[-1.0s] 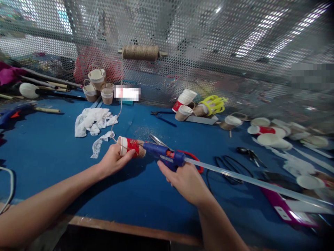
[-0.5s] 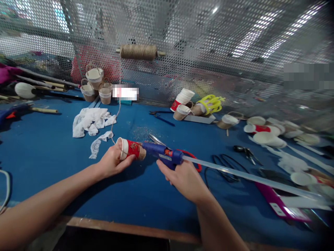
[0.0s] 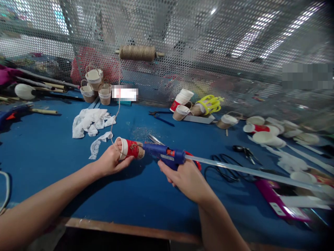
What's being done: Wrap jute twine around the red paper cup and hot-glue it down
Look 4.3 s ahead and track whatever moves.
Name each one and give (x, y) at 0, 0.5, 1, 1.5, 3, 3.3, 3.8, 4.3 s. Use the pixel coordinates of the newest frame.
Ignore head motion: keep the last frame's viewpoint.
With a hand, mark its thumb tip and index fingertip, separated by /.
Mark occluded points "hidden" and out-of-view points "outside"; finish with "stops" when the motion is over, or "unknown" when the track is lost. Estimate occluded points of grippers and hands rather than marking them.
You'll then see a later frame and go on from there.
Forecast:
red paper cup partly wrapped in twine: (130, 149) (129, 146) (128, 148) (132, 154) (135, 166) (134, 165) (134, 166) (131, 158)
blue hot glue gun: (166, 154) (175, 147) (172, 126) (169, 128) (171, 134) stops
jute twine strand: (116, 116) (116, 116) (116, 116) (116, 116) (145, 124) (144, 124) (140, 125) (132, 126)
left hand: (133, 157)/(135, 160) (130, 151)/(127, 159) (130, 151)/(128, 158) (133, 159)/(125, 166) (135, 174)/(122, 181) (134, 174)/(122, 182) (133, 175)/(128, 184) (133, 160)/(134, 162)
right hand: (159, 165)/(163, 173) (165, 155)/(167, 159) (171, 128)/(172, 132) (154, 127)/(153, 129) (142, 144)/(142, 145) (141, 145)/(141, 147) (138, 149)/(139, 150) (147, 136)/(145, 141)

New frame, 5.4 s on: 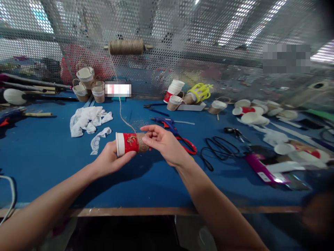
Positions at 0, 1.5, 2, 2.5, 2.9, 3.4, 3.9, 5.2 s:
red paper cup partly wrapped in twine: (132, 143) (131, 142) (131, 142) (130, 144) (130, 143) (136, 151) (136, 156) (137, 161)
jute twine strand: (122, 116) (123, 118) (125, 118) (123, 119) (123, 119) (131, 116) (128, 114) (127, 120)
left hand: (134, 153)/(137, 151) (134, 144)/(136, 142) (134, 144)/(136, 142) (132, 141)/(135, 140) (133, 142)/(135, 140) (138, 155)/(136, 158) (140, 154)/(140, 158) (141, 157)/(139, 161)
right hand: (143, 138)/(141, 130) (139, 147)/(141, 132) (139, 146)/(141, 133) (139, 147)/(140, 132) (139, 146)/(142, 131) (140, 132)/(135, 136) (123, 98)/(124, 104) (133, 124)/(134, 128)

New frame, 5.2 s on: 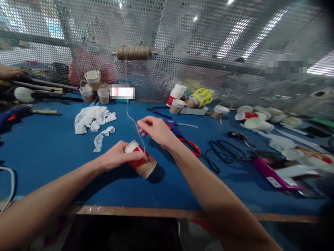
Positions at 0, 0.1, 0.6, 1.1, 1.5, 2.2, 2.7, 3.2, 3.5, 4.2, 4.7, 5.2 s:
red paper cup partly wrapped in twine: (140, 159) (140, 157) (139, 157) (133, 142) (133, 141) (130, 137) (129, 137) (129, 135) (130, 137) (130, 137) (131, 138) (132, 138)
blue hot glue gun: (172, 125) (172, 125) (172, 125) (168, 124) (181, 117) (169, 142) (167, 144) (166, 148) (166, 147) (165, 150) (171, 146) (174, 144)
jute twine strand: (131, 119) (133, 117) (124, 120) (123, 114) stops
left hand: (145, 154)/(142, 159) (144, 153)/(142, 158) (142, 148)/(135, 157) (135, 139)/(134, 147) (134, 138)/(135, 145) (133, 139)/(135, 142) (132, 138)/(134, 143) (132, 136)/(131, 144) (131, 135)/(129, 145) (132, 135)/(131, 145) (132, 138)/(135, 145) (134, 143)/(135, 148)
right hand: (137, 123)/(138, 127) (139, 125)/(141, 132) (138, 134)/(134, 142) (168, 126)/(170, 124) (171, 125)/(171, 125) (158, 150)/(164, 157) (158, 154)/(160, 159) (159, 159)/(160, 163) (159, 154)/(159, 156) (160, 155)/(162, 160) (161, 153)/(162, 158) (165, 154)/(167, 165)

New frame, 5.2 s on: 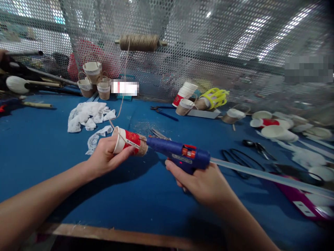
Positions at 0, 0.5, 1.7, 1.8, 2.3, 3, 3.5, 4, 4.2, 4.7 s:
blue hot glue gun: (181, 153) (184, 153) hidden hidden hidden (185, 151) (186, 150) (187, 151) (185, 153) (187, 145)
left hand: (132, 148)/(133, 153) (133, 154)/(132, 158) (130, 145)/(126, 155) (130, 143)/(126, 153) (129, 139)/(129, 145) (132, 153)/(127, 160) (133, 155)/(129, 160) (132, 152)/(126, 159) (130, 149)/(126, 156) (128, 144)/(126, 149)
right hand: (168, 164)/(170, 177) (170, 161)/(177, 176) unknown

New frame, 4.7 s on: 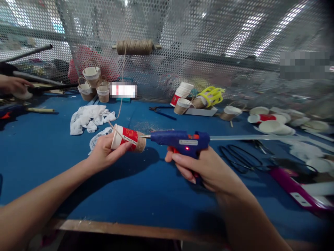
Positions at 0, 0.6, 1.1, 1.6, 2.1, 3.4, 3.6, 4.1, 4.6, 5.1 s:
red paper cup partly wrapped in twine: (129, 139) (129, 141) (132, 144) (137, 152) (140, 158) (140, 159) (140, 158) (134, 146) (131, 146) (138, 155)
blue hot glue gun: (183, 142) (176, 119) (169, 124) (175, 129) stops
jute twine strand: (119, 114) (119, 114) (119, 114) (125, 114) (156, 111) (146, 120) (147, 120) (138, 119) (130, 122) (134, 126)
left hand: (128, 144)/(127, 149) (129, 141)/(129, 148) (133, 147)/(130, 154) (137, 154)/(131, 162) (141, 157)/(143, 163) (138, 165)/(138, 172) (138, 164)/(139, 169) (133, 149)/(137, 152) (132, 142)/(136, 145) (139, 162)/(132, 169)
right hand: (169, 155)/(168, 157) (174, 121)/(176, 130) (165, 122)/(165, 123) (127, 134)/(128, 137) (153, 130)/(153, 131) (145, 140)/(145, 143) (146, 140)/(146, 143) (152, 130)/(146, 141) (142, 150)/(141, 137) (139, 146)/(140, 143)

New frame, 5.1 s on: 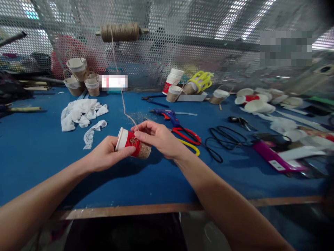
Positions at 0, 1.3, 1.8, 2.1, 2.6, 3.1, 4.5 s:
red paper cup partly wrapped in twine: (134, 144) (126, 136) (126, 137) (126, 137) (127, 136) (126, 137) (125, 133)
jute twine strand: (127, 115) (122, 114) (121, 114) (122, 114) (121, 114) (121, 114) (118, 112)
left hand: (135, 149)/(129, 157) (129, 132)/(131, 134) (128, 130)/(130, 133) (129, 131)/(131, 134) (129, 130)/(131, 133) (129, 131)/(132, 133) (131, 137)/(132, 134)
right hand: (134, 134)/(135, 132) (136, 130)/(136, 126) (132, 141)/(132, 125) stops

